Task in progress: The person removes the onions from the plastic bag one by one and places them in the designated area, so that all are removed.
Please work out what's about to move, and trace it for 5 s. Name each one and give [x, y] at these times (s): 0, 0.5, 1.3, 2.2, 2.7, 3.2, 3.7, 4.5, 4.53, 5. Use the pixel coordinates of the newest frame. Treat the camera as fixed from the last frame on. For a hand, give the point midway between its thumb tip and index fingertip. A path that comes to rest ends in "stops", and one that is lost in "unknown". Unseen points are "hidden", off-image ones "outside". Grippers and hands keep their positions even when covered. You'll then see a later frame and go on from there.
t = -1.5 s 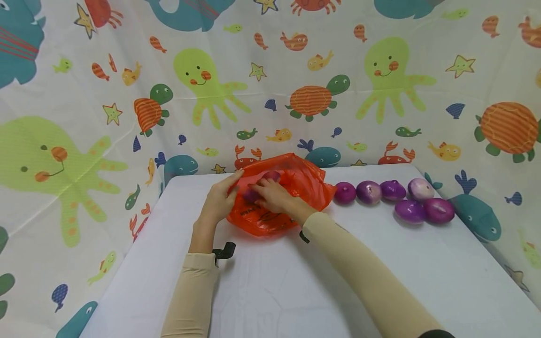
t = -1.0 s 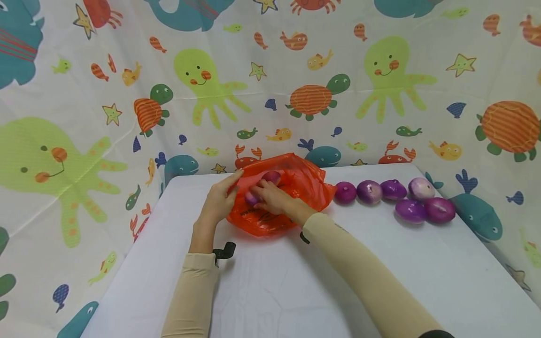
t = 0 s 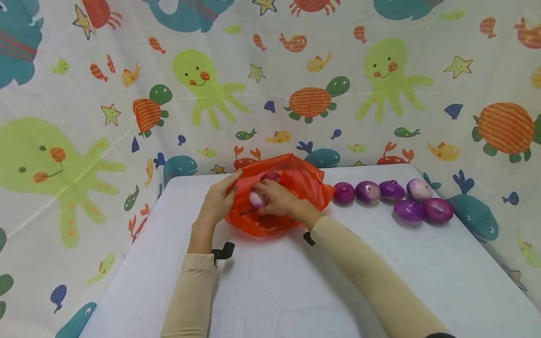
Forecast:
purple and white onion: [259, 198] [269, 191] [290, 189] [314, 182] [326, 176] [337, 175] [352, 180] [367, 192] [368, 192] [375, 202]
right hand: [248, 200] [259, 192] [281, 190] [304, 183] [317, 177] [327, 176] [344, 180] [361, 192] [362, 193] [365, 203]

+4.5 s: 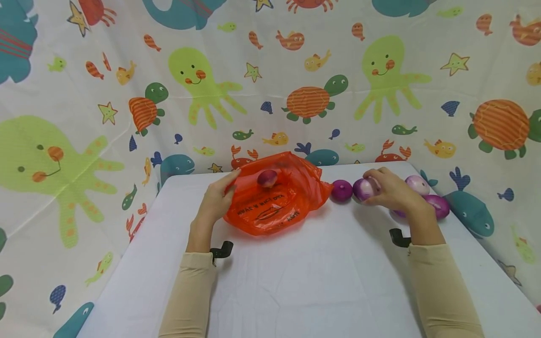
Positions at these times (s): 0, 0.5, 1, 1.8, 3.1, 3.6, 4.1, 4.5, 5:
purple and white onion: [365, 190] [372, 200] [373, 204] [375, 206] stops
right hand: [359, 191] [362, 201] [364, 206] [365, 207] [342, 186] [315, 182] [294, 188] [281, 192] [267, 187]

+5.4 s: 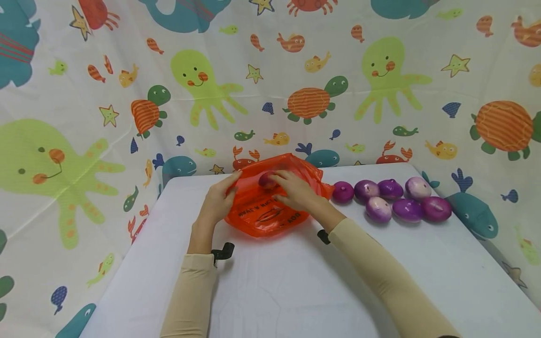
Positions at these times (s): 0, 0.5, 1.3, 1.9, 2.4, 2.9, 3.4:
dark purple onion: [268, 180] [268, 180] [270, 182] [274, 190] [282, 189] [307, 178] hidden
right hand: [266, 188] [264, 187] [264, 188] [263, 192] [270, 191] [295, 180] unknown

